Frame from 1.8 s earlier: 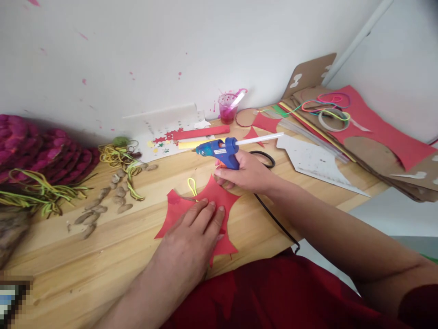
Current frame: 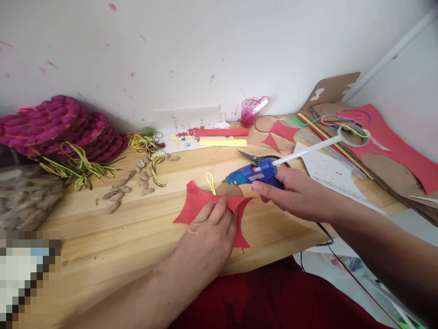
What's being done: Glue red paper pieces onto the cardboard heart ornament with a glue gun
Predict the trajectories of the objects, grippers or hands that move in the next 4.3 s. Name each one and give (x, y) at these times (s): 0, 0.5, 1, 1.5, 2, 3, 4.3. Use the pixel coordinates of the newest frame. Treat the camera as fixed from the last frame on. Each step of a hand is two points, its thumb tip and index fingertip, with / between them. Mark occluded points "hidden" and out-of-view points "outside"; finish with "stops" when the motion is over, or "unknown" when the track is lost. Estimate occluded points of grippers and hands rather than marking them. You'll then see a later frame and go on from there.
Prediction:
blue hot glue gun: (257, 173) (250, 183) (246, 182) (249, 179) (251, 177) (261, 172) (275, 179)
right hand: (251, 184)/(266, 194) (243, 194)/(259, 201) (240, 192)/(259, 201) (242, 190)/(253, 198) (244, 188)/(254, 194) (254, 181)/(266, 189) (269, 187)/(276, 195)

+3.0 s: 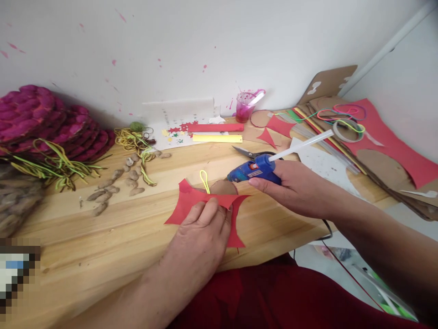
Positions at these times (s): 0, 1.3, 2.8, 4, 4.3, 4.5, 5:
blue hot glue gun: (256, 169) (270, 177) (250, 183) (250, 162) (245, 162) (247, 162) (247, 159)
left hand: (220, 228)/(226, 211) (218, 227)/(228, 208) (220, 230)/(230, 209) (223, 227)/(232, 204) (219, 223)/(231, 203) (217, 222)/(229, 205) (218, 218)/(227, 205)
right hand: (249, 178)/(262, 187) (264, 185)/(272, 192) (243, 193)/(259, 200) (239, 169)/(235, 176) (233, 170)/(229, 173) (235, 168)/(230, 170) (238, 160)/(233, 162)

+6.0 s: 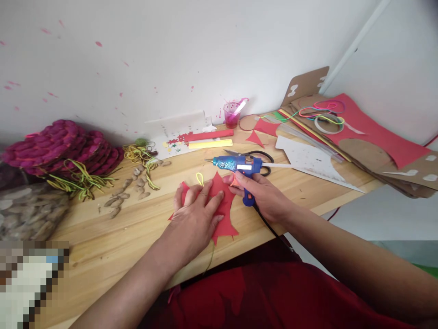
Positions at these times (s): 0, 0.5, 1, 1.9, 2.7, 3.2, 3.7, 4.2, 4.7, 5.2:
blue hot glue gun: (243, 167) (246, 161) (224, 160) (216, 165) (240, 159) (248, 173) (253, 194) (287, 178) (267, 195) (261, 190)
left hand: (216, 211)/(221, 194) (214, 218)/(222, 200) (212, 214)/(219, 192) (197, 195)/(205, 193) (202, 201)/(211, 193) (207, 211)/(217, 198) (211, 213)/(221, 201) (219, 190)/(221, 195) (217, 178)/(216, 184) (215, 171)/(214, 176)
right hand: (234, 172)/(230, 174) (239, 166)/(234, 170) (216, 167)/(213, 172) (206, 172)/(205, 176) (228, 162)/(227, 167) (239, 180)/(236, 184) (246, 202)/(237, 207) (277, 185)/(270, 196) (258, 206)/(272, 219) (254, 200)/(268, 210)

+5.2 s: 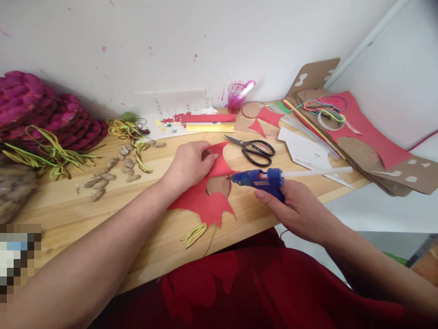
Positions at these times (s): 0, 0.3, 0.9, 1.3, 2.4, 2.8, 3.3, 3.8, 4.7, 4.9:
blue hot glue gun: (264, 180) (264, 178) (263, 179) (265, 180) (267, 188) (268, 194) (268, 195) (266, 199) (257, 192) (251, 187)
right hand: (257, 189)/(269, 200) (256, 187)/(267, 197) (256, 186)/(269, 198) (257, 188)/(269, 200) (258, 197)/(276, 211) (258, 204)/(277, 217) (259, 204)/(282, 219) (256, 209)/(277, 223) (249, 202)/(270, 216) (245, 195)/(264, 209)

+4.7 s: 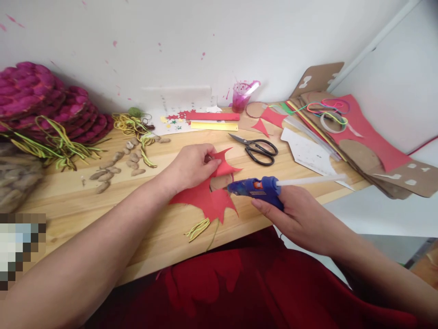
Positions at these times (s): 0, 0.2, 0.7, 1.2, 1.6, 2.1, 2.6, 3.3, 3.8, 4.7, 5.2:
blue hot glue gun: (261, 189) (255, 184) (250, 182) (260, 191) (261, 194) (268, 202) (269, 203) (285, 165) (235, 137) (230, 138) (230, 140)
left hand: (220, 162)/(217, 166) (220, 162)/(218, 167) (221, 161)/(218, 166) (220, 166)/(215, 173) (224, 176)/(224, 179) (218, 190)/(224, 198) (224, 195)/(225, 202) (232, 206)/(222, 207) (225, 196)/(232, 179) (223, 208)/(232, 190) (222, 212)/(231, 193)
right hand: (253, 198)/(273, 213) (249, 192)/(267, 206) (243, 192)/(259, 204) (252, 201)/(273, 217) (253, 205)/(269, 219) (261, 213)/(279, 227) (261, 216)/(278, 228) (279, 163)/(271, 180) (229, 139)/(224, 144) (223, 142)/(221, 147) (222, 143)/(220, 149)

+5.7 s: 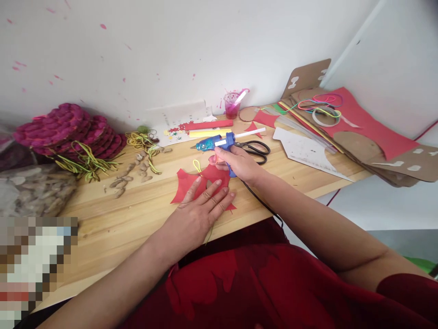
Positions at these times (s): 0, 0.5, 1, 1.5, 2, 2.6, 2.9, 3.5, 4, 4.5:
blue hot glue gun: (220, 143) (219, 144) (220, 145) (221, 142) (222, 144) (228, 142) (225, 153) (215, 151) (262, 153) (281, 186)
left hand: (211, 212)/(235, 194) (210, 211)/(230, 188) (203, 198)/(220, 176) (210, 194)/(227, 181) (210, 188)/(226, 175) (217, 217)/(224, 202) (215, 215)/(223, 203) (219, 222)/(223, 198) (212, 206)/(221, 204) (219, 210)/(225, 207)
right hand: (212, 148)/(211, 154) (212, 148)/(212, 155) (213, 148)/(211, 155) (214, 146)/(212, 153) (214, 147)/(212, 153) (222, 146)/(219, 152) (220, 157)/(216, 162) (210, 151)/(208, 162) (257, 156)/(253, 169) (276, 189)/(269, 210)

